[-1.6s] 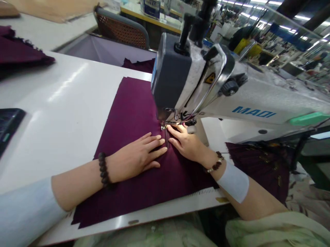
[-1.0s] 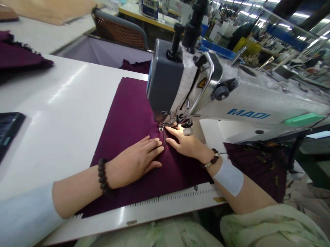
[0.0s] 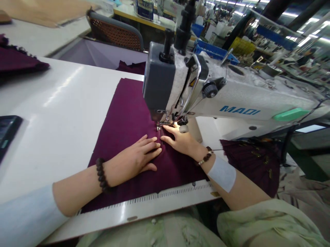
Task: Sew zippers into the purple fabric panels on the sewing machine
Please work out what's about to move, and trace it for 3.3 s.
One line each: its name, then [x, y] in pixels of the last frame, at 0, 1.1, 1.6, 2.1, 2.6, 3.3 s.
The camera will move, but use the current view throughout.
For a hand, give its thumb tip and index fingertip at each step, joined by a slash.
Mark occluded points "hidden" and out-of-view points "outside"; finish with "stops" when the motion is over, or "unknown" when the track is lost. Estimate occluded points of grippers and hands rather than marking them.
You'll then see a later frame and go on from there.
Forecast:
purple fabric panel with zipper: [150, 134] [151, 133] [150, 130] [149, 127] [148, 123] [147, 119]
left hand: [158, 167]/[163, 151] [159, 166]/[164, 151] [159, 164]/[164, 151] [158, 160]/[163, 147] [159, 156]/[163, 143] [158, 146]/[162, 137]
right hand: [162, 137]/[161, 127] [163, 135]/[160, 126] [164, 133]/[160, 128] [164, 131]/[161, 130] [164, 128]/[163, 131] [167, 127]/[162, 128]

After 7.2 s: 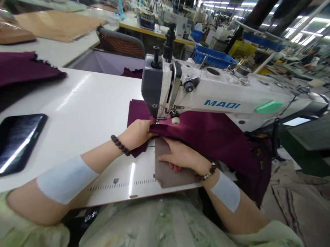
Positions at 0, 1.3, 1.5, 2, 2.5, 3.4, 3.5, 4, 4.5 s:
purple fabric panel with zipper: [199, 134] [199, 134] [200, 134] [196, 132] [193, 130] [187, 127] [187, 135] stops
left hand: [155, 133]/[156, 126] [159, 134]/[155, 136] [158, 131]/[155, 133] unknown
right hand: [159, 158]/[159, 139] [189, 163]/[188, 158] [189, 167]/[187, 158] [163, 137]/[161, 132] [162, 135]/[159, 132] [168, 145]/[160, 140] [216, 98]/[197, 93] [230, 13]/[227, 29] unknown

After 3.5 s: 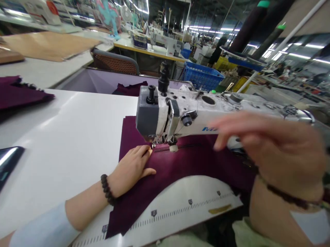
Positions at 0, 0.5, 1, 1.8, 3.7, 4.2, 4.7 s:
purple fabric panel with zipper: [186, 156] [185, 156] [183, 158] [183, 157] [178, 185] [169, 187] [166, 185]
right hand: [219, 140]/[199, 135] [220, 52]/[217, 61] unknown

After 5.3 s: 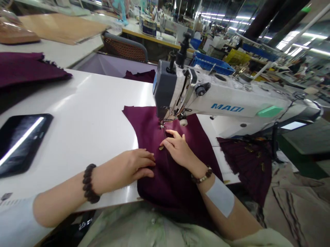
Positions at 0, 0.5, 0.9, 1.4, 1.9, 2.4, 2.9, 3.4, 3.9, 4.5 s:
purple fabric panel with zipper: [173, 161] [178, 168] [185, 171] [183, 161] [180, 162] [177, 171] [174, 174] [174, 171] [175, 172] [173, 175]
left hand: [155, 172]/[157, 167] [147, 197]/[162, 191] [165, 180]/[168, 180] [174, 200]/[174, 195] [172, 199]/[164, 205] [142, 146]/[144, 149] [167, 173]/[170, 155] stops
right hand: [165, 139]/[162, 146] [181, 245]/[171, 179] [184, 198]/[173, 178] [197, 201]/[183, 180] [191, 201]/[174, 182] [174, 221]/[167, 190] [196, 169]/[189, 156] [203, 143]/[199, 140] [198, 133]/[194, 130] [183, 148]/[176, 135]

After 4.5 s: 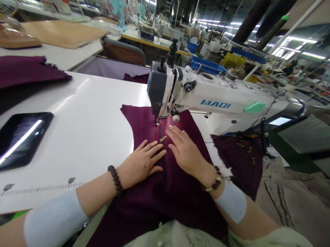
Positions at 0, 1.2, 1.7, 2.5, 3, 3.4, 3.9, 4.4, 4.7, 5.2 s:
purple fabric panel with zipper: [168, 168] [164, 164] [163, 158] [161, 151] [160, 148] [160, 140] [160, 131] [159, 129] stops
left hand: [162, 168]/[166, 151] [162, 177]/[163, 157] [160, 170]/[161, 152] [158, 151]/[160, 137] [157, 167]/[161, 154] [157, 158]/[161, 147] [155, 144]/[160, 136] [155, 143]/[160, 134] stops
right hand: [176, 142]/[170, 131] [166, 151]/[160, 141] [164, 144]/[161, 135] [162, 132]/[160, 122] [166, 150]/[161, 138] [165, 142]/[161, 132] [163, 131]/[160, 123] [165, 131]/[160, 128] stops

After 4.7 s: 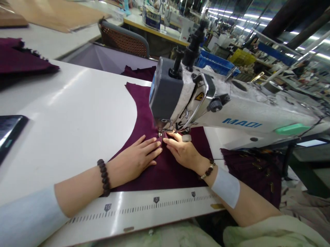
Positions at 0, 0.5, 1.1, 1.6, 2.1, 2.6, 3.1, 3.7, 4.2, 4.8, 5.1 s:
purple fabric panel with zipper: [161, 141] [161, 138] [160, 134] [160, 133] [162, 131] [160, 133] [174, 156] [173, 158] [173, 159] [172, 155] [173, 154]
left hand: [156, 159]/[163, 150] [157, 158]/[163, 150] [157, 149]/[163, 141] [157, 148]/[163, 141] [157, 147]/[163, 140] [157, 148]/[163, 141] [150, 134]/[152, 132] [162, 156]/[158, 140] [163, 158]/[158, 139] [163, 155]/[158, 136] [164, 153]/[157, 137]
right hand: [169, 145]/[162, 141] [168, 142]/[162, 139] [168, 135]/[164, 135] [169, 133]/[166, 135] [173, 132]/[174, 136] [174, 133]/[175, 137] [164, 179]/[164, 165] [167, 151]/[164, 139] [167, 150]/[163, 137] [166, 147]/[162, 135] [166, 146]/[162, 133]

